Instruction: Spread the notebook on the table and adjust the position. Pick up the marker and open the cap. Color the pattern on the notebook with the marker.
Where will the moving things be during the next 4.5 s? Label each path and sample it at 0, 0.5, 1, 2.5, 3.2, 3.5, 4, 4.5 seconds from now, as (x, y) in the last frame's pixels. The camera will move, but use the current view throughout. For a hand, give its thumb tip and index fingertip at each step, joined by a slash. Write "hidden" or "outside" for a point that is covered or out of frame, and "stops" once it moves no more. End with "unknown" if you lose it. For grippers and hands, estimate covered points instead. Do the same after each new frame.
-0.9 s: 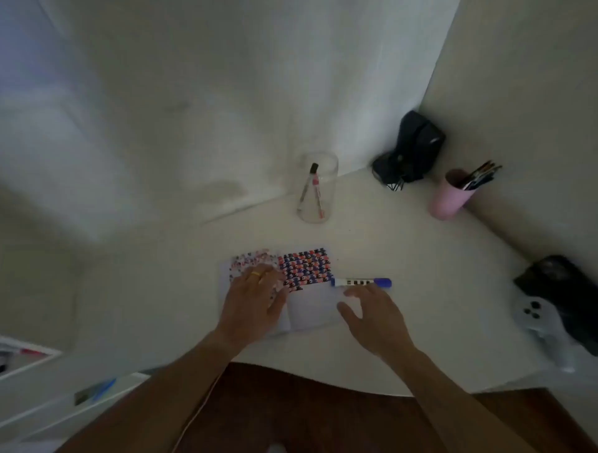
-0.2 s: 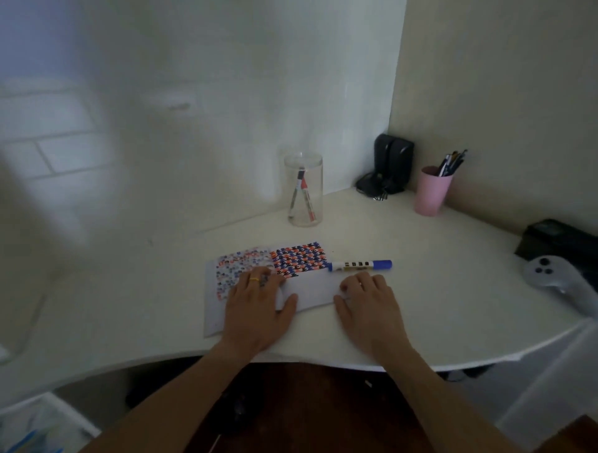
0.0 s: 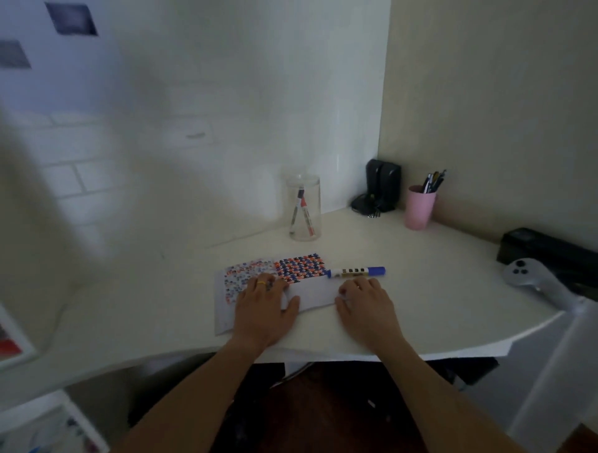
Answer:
white marker with blue end: (351, 273) (351, 273) (350, 272) (323, 240) (327, 241) (332, 254) stops
blue marker cap: (377, 271) (377, 271) hidden (305, 254) (294, 254) (293, 270) stops
left hand: (295, 297)/(284, 289) (294, 298)/(286, 294) (295, 299)/(289, 291) (301, 251)/(295, 263) (292, 252)/(286, 258) (292, 269)/(292, 265) stops
right hand: (340, 296)/(343, 295) (340, 295)/(343, 294) (362, 273)/(347, 252) (308, 240)/(304, 251) (310, 245)/(308, 252) (309, 265)/(309, 263) (307, 269)/(309, 272) (310, 268)/(311, 271)

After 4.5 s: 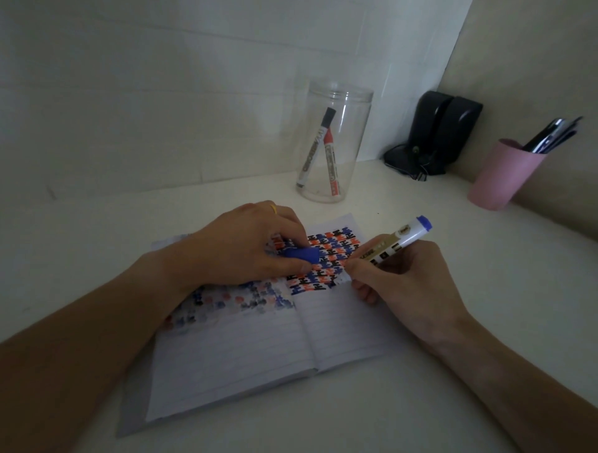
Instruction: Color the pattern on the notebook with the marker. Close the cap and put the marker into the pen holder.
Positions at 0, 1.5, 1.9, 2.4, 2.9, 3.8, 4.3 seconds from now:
white marker with blue end: (391, 245) (398, 229) (381, 238) (379, 229) (384, 226) (354, 85) (339, 150)
blue marker cap: (302, 255) (303, 253) (305, 249) (318, 237) (320, 231) (340, 119) (348, 173)
left hand: (314, 267)/(314, 248) (316, 264)/(312, 250) (320, 258)/(314, 246) (334, 244)/(328, 242) (345, 232)/(330, 244) (293, 213)/(295, 216) (293, 209)/(296, 210)
right hand: (351, 263)/(352, 268) (385, 223)/(374, 221) (368, 237)/(365, 234) (373, 230)/(364, 225) (381, 221)/(362, 218) (370, 61)/(370, 48) (369, 96)/(368, 88)

